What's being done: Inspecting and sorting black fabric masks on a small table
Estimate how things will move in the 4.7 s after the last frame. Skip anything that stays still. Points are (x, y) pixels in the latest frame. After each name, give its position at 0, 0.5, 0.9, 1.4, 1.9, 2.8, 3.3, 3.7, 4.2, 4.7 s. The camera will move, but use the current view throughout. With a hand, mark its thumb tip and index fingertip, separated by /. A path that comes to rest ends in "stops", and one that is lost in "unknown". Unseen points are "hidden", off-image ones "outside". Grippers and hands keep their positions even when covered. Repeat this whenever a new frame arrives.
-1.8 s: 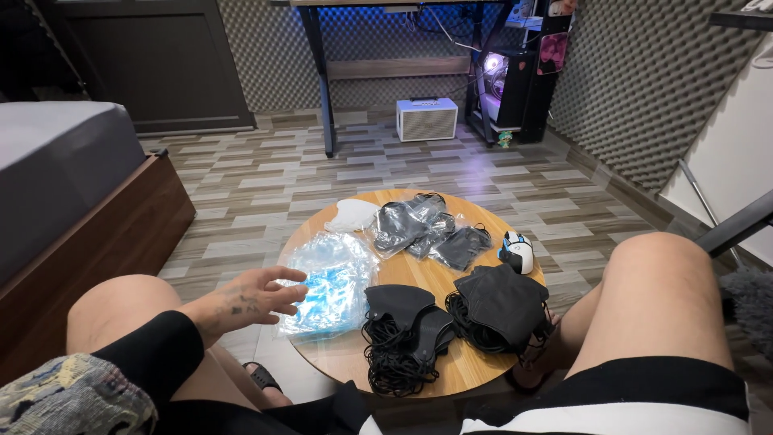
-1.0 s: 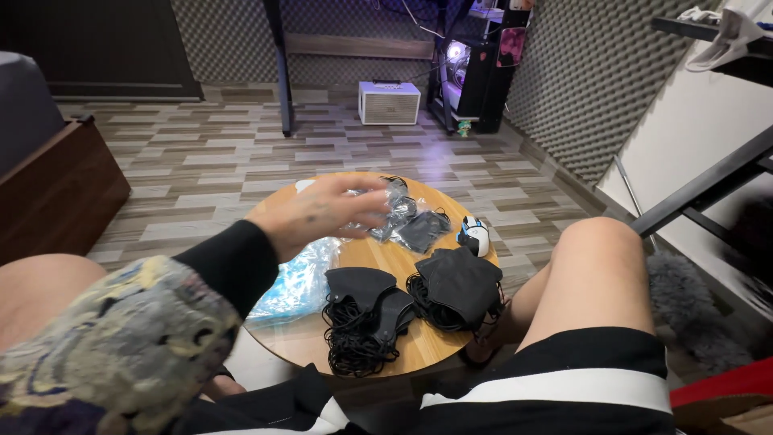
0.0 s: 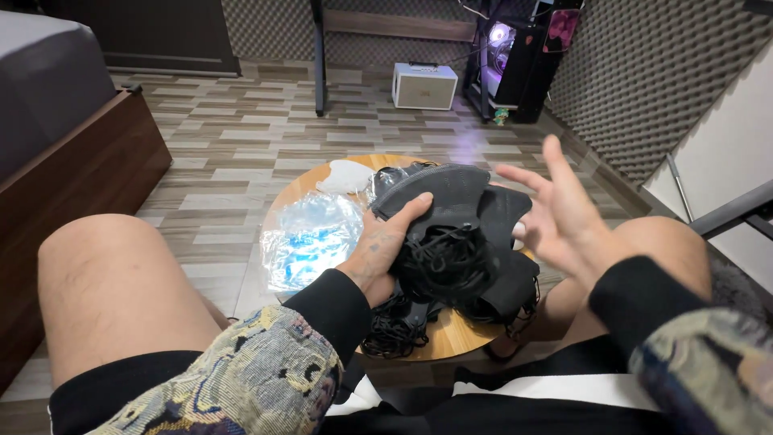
stack of black fabric masks: (444, 232) hidden (426, 214) (367, 253) (367, 287) (373, 297) stops
black fabric mask: hidden hidden hidden hidden hidden (412, 267) (411, 261) (410, 237) (358, 219) (356, 218)
left hand: (440, 191)/(401, 205) (467, 213)/(414, 218) (445, 212)/(390, 219) (358, 192)/(325, 189) (360, 229)/(336, 226) (367, 227)/(356, 225) (366, 233)/(363, 229) (381, 214)/(350, 220) (344, 208)/(349, 219) (347, 200)/(344, 216)
right hand: (544, 134)/(491, 172) (493, 165)/(487, 204) (448, 213)/(444, 237) (427, 227)/(435, 249) (412, 261)/(448, 272) (436, 264)/(450, 257) (443, 239)/(443, 232) (447, 219)/(446, 215) (433, 243)/(429, 248) (416, 260)/(425, 232)

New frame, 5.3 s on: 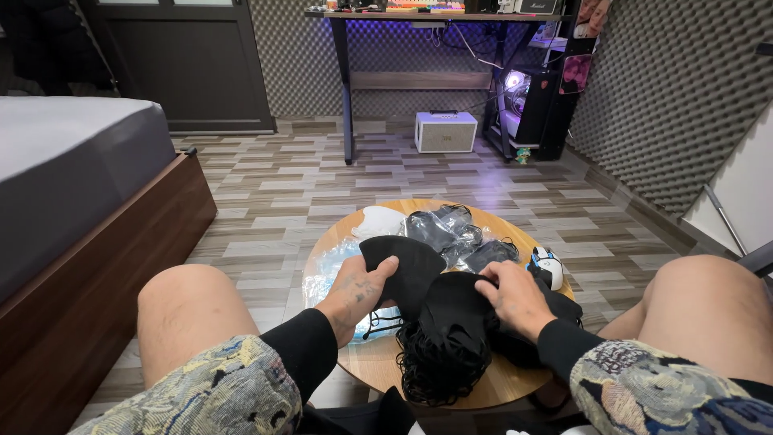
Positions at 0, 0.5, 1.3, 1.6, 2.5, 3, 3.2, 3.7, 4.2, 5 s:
black fabric mask: (405, 267) (402, 266) (428, 278) (436, 279) (451, 283) (411, 262) (413, 261) (413, 263) stops
black fabric mask: (459, 302) (495, 285) (437, 280) (440, 282) (451, 283) (411, 262) (413, 261) (413, 263) stops
left hand: (399, 252)/(395, 265) (394, 253)/(388, 267) (430, 260)/(432, 273) (403, 225)/(440, 266) (423, 237)/(437, 248) (397, 252)/(412, 257) (399, 251)/(414, 255) (399, 253)/(412, 258) (404, 249)/(401, 257) (406, 250)/(406, 261)
right hand: (479, 286)/(483, 284) (520, 264)/(514, 258) (461, 258)/(469, 263) (466, 257)/(477, 257) (478, 253)/(466, 256) (467, 277)/(463, 283) (457, 303)/(459, 285) (461, 323)/(468, 290) (487, 289)/(485, 284) (481, 266)/(464, 267)

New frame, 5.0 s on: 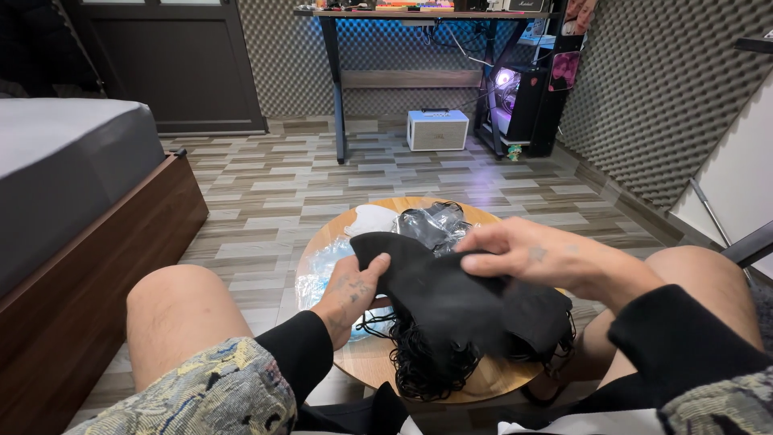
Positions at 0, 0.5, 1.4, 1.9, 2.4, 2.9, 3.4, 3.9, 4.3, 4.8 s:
black fabric mask: (396, 261) (417, 261) (440, 277) (439, 276) (422, 272) (407, 261) (404, 260) (391, 260) (393, 247) (425, 275)
black fabric mask: (457, 296) (427, 269) (440, 277) (439, 276) (422, 272) (407, 261) (404, 260) (391, 260) (393, 247) hidden
black fabric mask: hidden hidden hidden hidden hidden hidden (455, 301) (484, 283) (427, 288) (428, 278)
left hand: (394, 247)/(396, 258) (415, 239)/(423, 257) (400, 222)/(410, 221) (400, 218)/(416, 230) (410, 243)/(414, 263) (398, 239)/(403, 256) (393, 242)/(396, 256) (382, 239)/(384, 254) (404, 248)/(411, 263) (389, 231)/(433, 262)
right hand: (469, 261)/(453, 263) (444, 254)/(454, 249) (461, 244)/(447, 254) (455, 245)/(443, 256) (469, 246)/(455, 261) (445, 314)/(455, 282) (459, 281)/(459, 275) (489, 255)/(484, 256) (435, 255)/(430, 253) (442, 244)/(445, 250)

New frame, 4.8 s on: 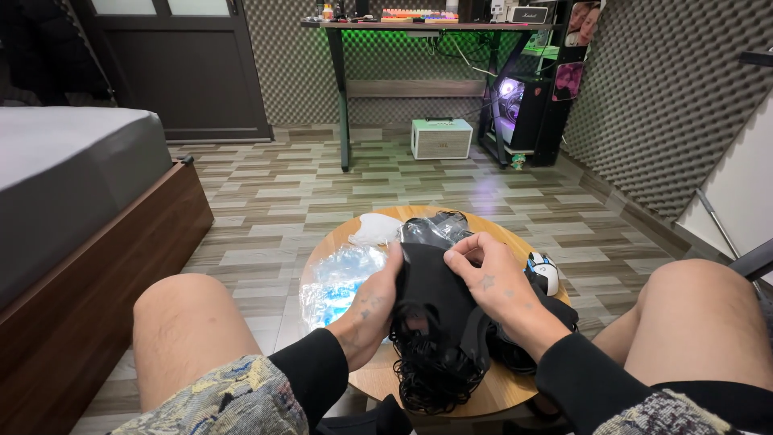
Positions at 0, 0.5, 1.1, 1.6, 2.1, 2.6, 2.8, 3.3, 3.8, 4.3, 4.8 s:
black fabric mask: (431, 284) (439, 282) (443, 285) (427, 282) (417, 276) (418, 277) (419, 276) (402, 268) (395, 267) (424, 278) (432, 287)
black fabric mask: (435, 288) (439, 282) (443, 285) (427, 282) (417, 276) (418, 277) (419, 276) (402, 268) (395, 267) hidden hidden
black fabric mask: hidden hidden hidden hidden hidden (457, 318) (458, 316) (462, 293) (464, 296) (433, 285) (434, 290)
left hand: (396, 241)/(440, 272) (411, 238)/(433, 256) (408, 228)/(420, 236) (419, 259)/(420, 281) (402, 259)/(411, 277) (404, 262)/(410, 282) (406, 263)/(408, 279) (399, 253)/(400, 270) (395, 252)/(396, 270) (427, 259)/(429, 292) (423, 221)/(438, 274)
right hand: (448, 253)/(452, 260) (463, 245)/(456, 263) (466, 255)/(454, 274) (473, 252)/(456, 270) (455, 330)/(461, 316) (473, 310)/(479, 308) (474, 307)/(480, 301) (499, 280)/(501, 276) (488, 263)/(482, 267) (459, 275)/(466, 264) (457, 277)/(463, 268)

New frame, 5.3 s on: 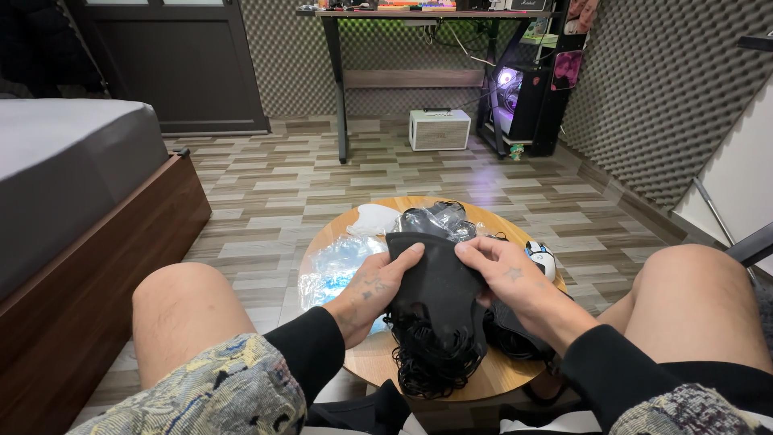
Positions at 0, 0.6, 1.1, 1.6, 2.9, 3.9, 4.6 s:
black fabric mask: (435, 278) (442, 280) (434, 281) (415, 267) (411, 265) (406, 246) (428, 270)
black fabric mask: (435, 278) (442, 280) (434, 281) (415, 267) (411, 265) hidden hidden
black fabric mask: hidden hidden hidden hidden (458, 303) (423, 270) (431, 272)
left hand: (430, 239)/(429, 256) (406, 229)/(413, 231) (439, 260)/(444, 277) (406, 258)/(414, 266) (410, 254)/(407, 270) (413, 256)/(412, 260) (409, 239)/(430, 259)
right hand: (458, 248)/(452, 260) (465, 254)/(452, 268) (457, 240)/(448, 264) (454, 289)/(453, 289) (478, 289)/(475, 281) (453, 250)/(459, 250) (455, 236)/(453, 241)

